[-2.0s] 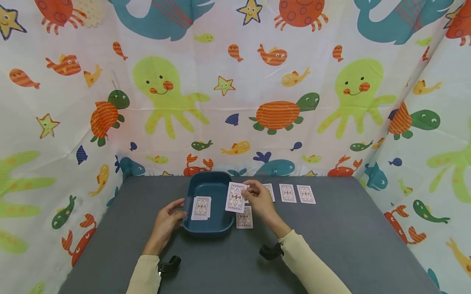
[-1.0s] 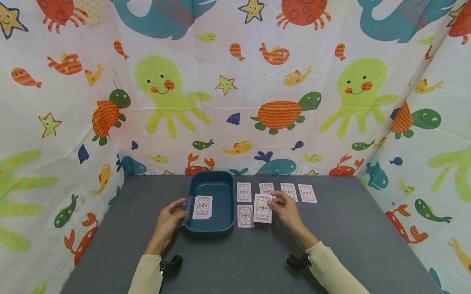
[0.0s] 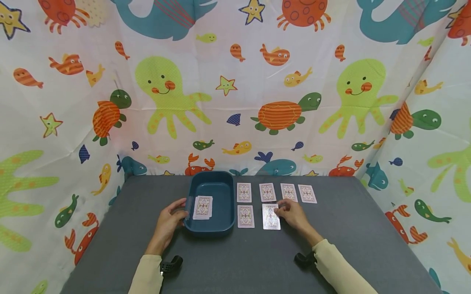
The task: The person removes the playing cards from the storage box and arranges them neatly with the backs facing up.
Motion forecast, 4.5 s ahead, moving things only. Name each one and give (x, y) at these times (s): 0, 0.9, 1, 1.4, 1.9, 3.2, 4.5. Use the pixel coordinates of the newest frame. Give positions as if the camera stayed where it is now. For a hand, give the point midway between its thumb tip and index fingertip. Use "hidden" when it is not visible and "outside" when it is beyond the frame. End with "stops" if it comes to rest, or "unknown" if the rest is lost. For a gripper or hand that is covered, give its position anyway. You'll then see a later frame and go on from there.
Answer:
right hand: (278, 208) (279, 203) (279, 201) (275, 193) (267, 185) (221, 185) (206, 196)

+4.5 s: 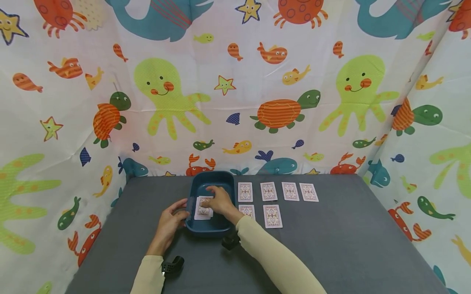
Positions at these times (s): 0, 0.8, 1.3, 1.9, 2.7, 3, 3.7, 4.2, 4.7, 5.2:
red-backed playing card: (204, 207) (204, 208) (204, 206) (205, 203) (205, 198) (209, 195) (226, 197) (241, 198) (257, 200) (273, 202)
right hand: (207, 196) (210, 203) (210, 204) (213, 195) (215, 187) (219, 185) (235, 185) (249, 186) (264, 187) (279, 190)

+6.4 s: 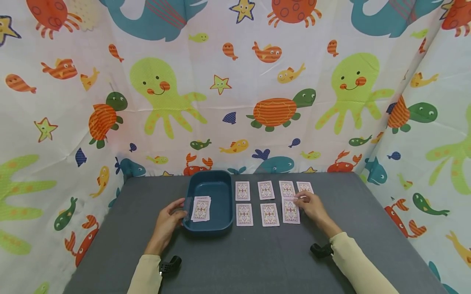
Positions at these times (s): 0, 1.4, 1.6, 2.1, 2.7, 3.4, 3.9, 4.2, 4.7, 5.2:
right hand: (295, 199) (294, 194) (289, 190) (273, 184) (252, 182) (221, 187) (210, 192) (208, 193) (205, 196) (205, 201)

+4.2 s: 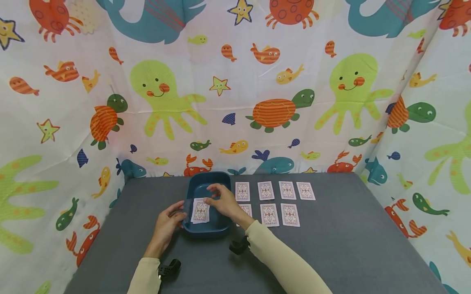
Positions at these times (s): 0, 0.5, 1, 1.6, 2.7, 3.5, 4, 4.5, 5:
red-backed playing card: (200, 210) (200, 210) (200, 210) (201, 210) (200, 209) (200, 204) (203, 201) (209, 200) (226, 202)
right hand: (208, 193) (205, 196) (205, 201) (207, 206) (207, 201) (207, 195) (210, 190) (217, 187) (233, 189)

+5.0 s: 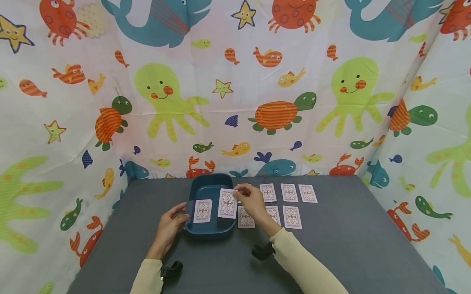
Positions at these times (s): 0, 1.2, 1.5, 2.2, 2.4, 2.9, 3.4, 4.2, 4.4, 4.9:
red-backed playing card: (228, 203) (275, 212) (290, 214) (312, 217) stops
right hand: (235, 190) (282, 199) (296, 201) (317, 204) (318, 205) (317, 206) (319, 203) (305, 194) (296, 194) (278, 195)

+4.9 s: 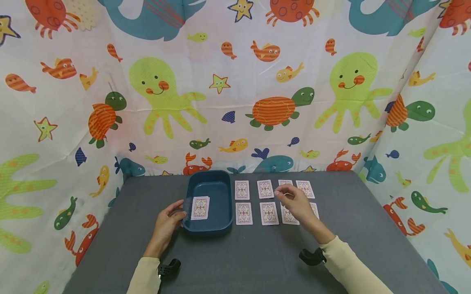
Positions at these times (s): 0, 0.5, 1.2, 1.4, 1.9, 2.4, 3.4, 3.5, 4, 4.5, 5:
right hand: (276, 192) (260, 191) (237, 188) (230, 189) (214, 191) (205, 195) (205, 202) (205, 202) (206, 204) stops

